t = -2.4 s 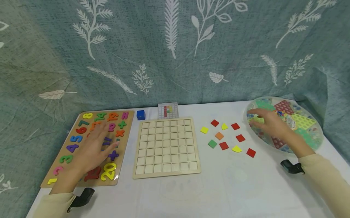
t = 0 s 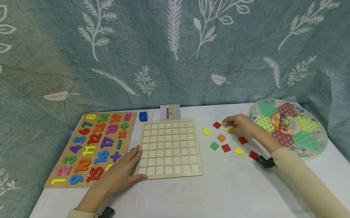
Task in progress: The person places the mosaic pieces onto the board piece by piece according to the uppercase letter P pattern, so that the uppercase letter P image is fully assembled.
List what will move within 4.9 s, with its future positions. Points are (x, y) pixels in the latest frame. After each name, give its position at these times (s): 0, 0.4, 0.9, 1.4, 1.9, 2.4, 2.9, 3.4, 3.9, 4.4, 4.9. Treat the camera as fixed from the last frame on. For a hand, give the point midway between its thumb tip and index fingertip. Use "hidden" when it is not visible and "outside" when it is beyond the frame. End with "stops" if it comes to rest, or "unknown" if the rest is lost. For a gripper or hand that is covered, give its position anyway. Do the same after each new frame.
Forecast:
yellow quarter-circle tile: (229, 128) (228, 126) (223, 124) (215, 125) (202, 126) (191, 128) (181, 130) (175, 131) stops
right hand: (217, 127) (218, 125) (212, 121) (203, 121) (191, 122) (182, 124) (171, 126) (166, 127) (167, 127) (167, 128) (172, 125)

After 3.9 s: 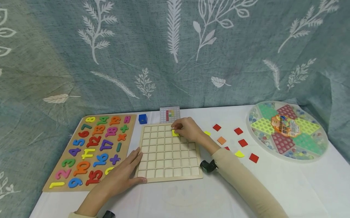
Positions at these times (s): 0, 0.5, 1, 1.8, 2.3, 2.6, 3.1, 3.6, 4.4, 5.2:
orange square tile: (221, 140) (221, 140) (221, 140) (221, 140) (221, 140) (222, 141) (223, 141) (221, 138) (197, 134) (177, 132)
right hand: (166, 129) (167, 130) (172, 127) (198, 131) (207, 138) (211, 140) (211, 140) (209, 134) (187, 129) (167, 127)

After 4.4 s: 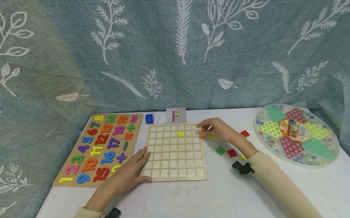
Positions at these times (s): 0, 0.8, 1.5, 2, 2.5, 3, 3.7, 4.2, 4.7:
orange square tile: (203, 135) (183, 132) (174, 133) stops
right hand: (193, 130) (173, 128) (164, 129) (164, 129) (164, 130) (168, 125) (185, 126) (202, 125) (212, 129)

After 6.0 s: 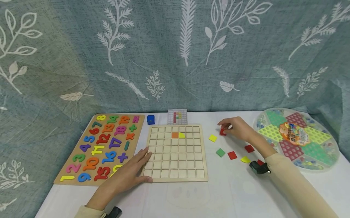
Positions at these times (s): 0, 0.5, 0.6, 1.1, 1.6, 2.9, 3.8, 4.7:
red square tile: (223, 131) (213, 129) (210, 128) (195, 130) (182, 132) (168, 135) stops
right hand: (213, 128) (203, 127) (200, 126) (185, 127) (172, 128) (159, 132) (159, 131) (200, 123)

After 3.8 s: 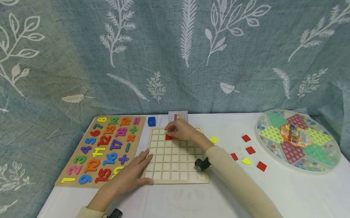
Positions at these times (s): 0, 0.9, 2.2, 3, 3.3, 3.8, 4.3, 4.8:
red square tile: (246, 138) hidden (246, 136) (248, 137) (245, 136) (233, 134) (220, 135) (208, 136)
right hand: (160, 132) (201, 124) (235, 134) (235, 133) (234, 132) (223, 130) (210, 131) (198, 132)

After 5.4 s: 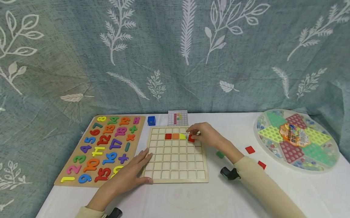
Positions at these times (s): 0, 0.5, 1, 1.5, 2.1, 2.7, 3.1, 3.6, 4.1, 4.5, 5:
red square tile: (191, 139) (179, 142) (170, 144) stops
right hand: (182, 134) (169, 137) (161, 139) (158, 136) (158, 138) (159, 139) (161, 138) (171, 137) (190, 137) (201, 140) (216, 147)

